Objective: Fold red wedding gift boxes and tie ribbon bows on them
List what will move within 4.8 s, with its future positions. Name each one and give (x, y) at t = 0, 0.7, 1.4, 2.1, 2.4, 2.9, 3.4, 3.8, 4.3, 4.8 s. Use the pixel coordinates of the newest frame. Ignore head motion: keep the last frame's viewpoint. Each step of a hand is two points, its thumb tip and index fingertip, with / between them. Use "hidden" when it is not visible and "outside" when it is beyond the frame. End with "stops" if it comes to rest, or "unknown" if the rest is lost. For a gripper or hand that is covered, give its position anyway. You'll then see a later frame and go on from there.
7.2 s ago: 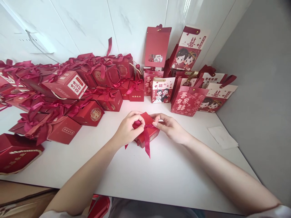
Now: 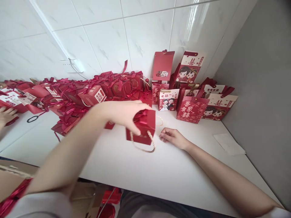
red gift box with bow, gold emblem and gold rope handles: (142, 127) (153, 131) stops
left hand: (137, 127)/(144, 107) (148, 118)/(150, 118) (146, 128)/(147, 126) (143, 130)/(146, 126) (142, 131)/(142, 130) (149, 132)/(146, 129) (144, 122)/(144, 127) (148, 131)/(144, 131) (149, 132)/(143, 130) (149, 127)/(144, 131)
right hand: (160, 134)/(162, 138) (160, 139)/(160, 133) stops

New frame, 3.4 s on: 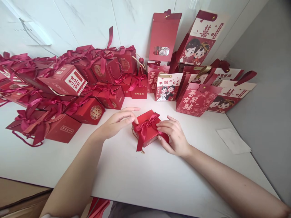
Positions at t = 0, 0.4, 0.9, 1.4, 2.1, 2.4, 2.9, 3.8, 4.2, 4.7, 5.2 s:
left hand: (136, 119)/(136, 125) (141, 131)/(136, 130) (142, 132)/(134, 129) (142, 126)/(136, 131) (139, 124)/(137, 127) (140, 121)/(137, 129) (140, 122)/(133, 126) (139, 123)/(137, 131) (144, 120)/(132, 128) (141, 116)/(141, 123) (142, 116)/(143, 123)
right hand: (159, 136)/(158, 131) (159, 136)/(157, 131) (159, 136)/(157, 131) (159, 136)/(157, 131) (160, 136)/(157, 131) (159, 136)/(157, 131) (159, 136)/(157, 131) (159, 136)/(156, 130) (161, 137)/(157, 133) (162, 154)/(160, 146) (138, 152)/(133, 150)

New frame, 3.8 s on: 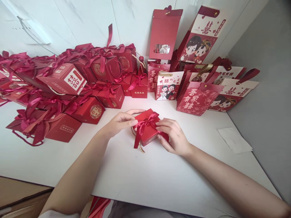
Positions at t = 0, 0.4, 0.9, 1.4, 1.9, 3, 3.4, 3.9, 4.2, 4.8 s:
red gift box with bow, gold emblem and gold rope handles: (147, 127) (145, 127) (146, 130) (146, 128) (142, 135) (145, 134) (145, 133) (145, 134) (145, 134) (143, 136)
left hand: (139, 122)/(137, 130) (143, 119)/(131, 127) (141, 115)/(141, 122) (141, 115)/(142, 122) (146, 126)/(131, 128) (147, 129)/(136, 132) (147, 127)/(132, 131) (147, 125)/(134, 132) (144, 122)/(140, 133) (139, 118)/(138, 130)
right hand: (159, 135)/(156, 130) (161, 136)/(157, 132) (162, 154)/(160, 145) (138, 151)/(133, 149) (149, 160)/(139, 160) (159, 151)/(169, 162) (172, 138)/(163, 138) (169, 168)/(170, 168) (153, 151)/(159, 146) (157, 130)/(155, 117)

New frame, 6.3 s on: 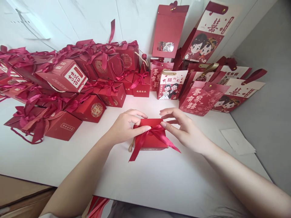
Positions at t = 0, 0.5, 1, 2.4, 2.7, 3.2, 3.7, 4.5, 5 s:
left hand: (150, 128)/(133, 132) (147, 131)/(148, 130) (149, 131)/(146, 131) (145, 126)/(138, 137) (142, 111)/(144, 118) (140, 114)/(140, 124) (147, 116)/(146, 127) (142, 113)/(147, 120) (147, 115)/(143, 126)
right hand: (163, 121)/(163, 120) (165, 139)/(168, 143) (172, 139)/(174, 148) (158, 133)/(167, 146) (157, 135)/(162, 146) (158, 141)/(168, 148) (167, 146)/(179, 156) (140, 167)/(132, 150) (153, 160)/(154, 164)

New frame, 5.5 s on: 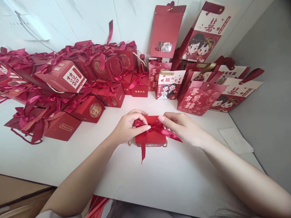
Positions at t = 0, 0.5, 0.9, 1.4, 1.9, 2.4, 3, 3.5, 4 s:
red gift box with bow, gold emblem and gold rope handles: (151, 131) (151, 131) (152, 131) (150, 122) (150, 110) (149, 107) (149, 105) (150, 107) (148, 106)
left hand: (150, 127)/(146, 127) (150, 127)/(148, 127) (150, 127)/(148, 128) (122, 109)/(138, 104) (141, 112)/(141, 101) (141, 108)/(140, 99) (138, 105)/(140, 99) (139, 107)/(141, 99) (136, 106)/(142, 100)
right hand: (159, 118)/(170, 129) (155, 118)/(161, 125) (157, 114)/(160, 118) (157, 129)/(156, 102) (158, 113)/(156, 101) (158, 110)/(156, 99) (158, 107)/(155, 101) (164, 107)/(158, 99) (162, 107)/(160, 99)

